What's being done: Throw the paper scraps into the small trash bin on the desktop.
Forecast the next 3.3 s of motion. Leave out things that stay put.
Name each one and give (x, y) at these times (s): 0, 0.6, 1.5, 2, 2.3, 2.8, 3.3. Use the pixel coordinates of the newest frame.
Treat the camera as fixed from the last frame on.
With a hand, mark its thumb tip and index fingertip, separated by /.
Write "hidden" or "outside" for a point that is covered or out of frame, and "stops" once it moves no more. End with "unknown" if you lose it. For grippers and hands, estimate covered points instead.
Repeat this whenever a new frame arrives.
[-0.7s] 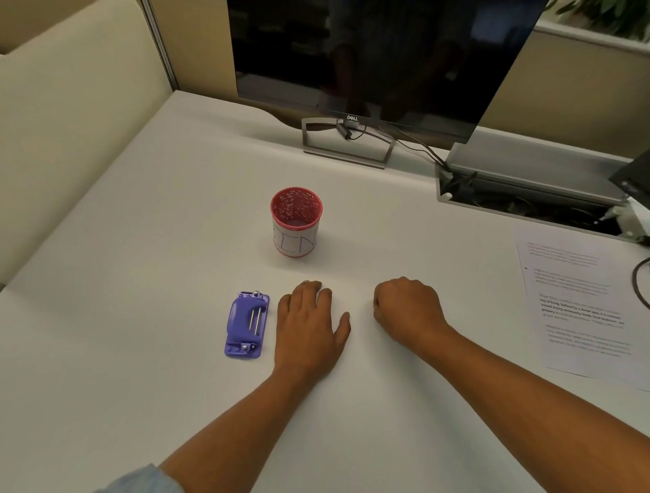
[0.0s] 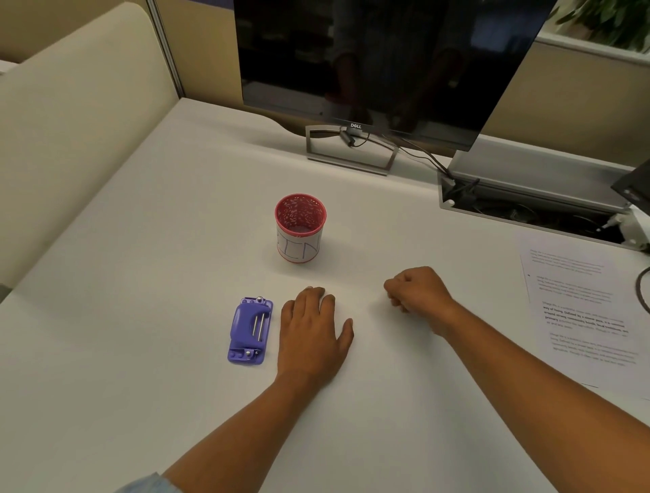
tiny white paper scrap: (388, 295) (331, 219) hidden hidden hidden hidden hidden
tiny white paper scrap: hidden hidden hidden hidden hidden (376, 288) (318, 218)
right hand: (388, 288)/(391, 295) (334, 213)/(334, 216) (373, 274)/(367, 275) (387, 305)/(390, 314) (391, 306)/(392, 313) (380, 288)/(383, 291) (315, 209)/(317, 212)

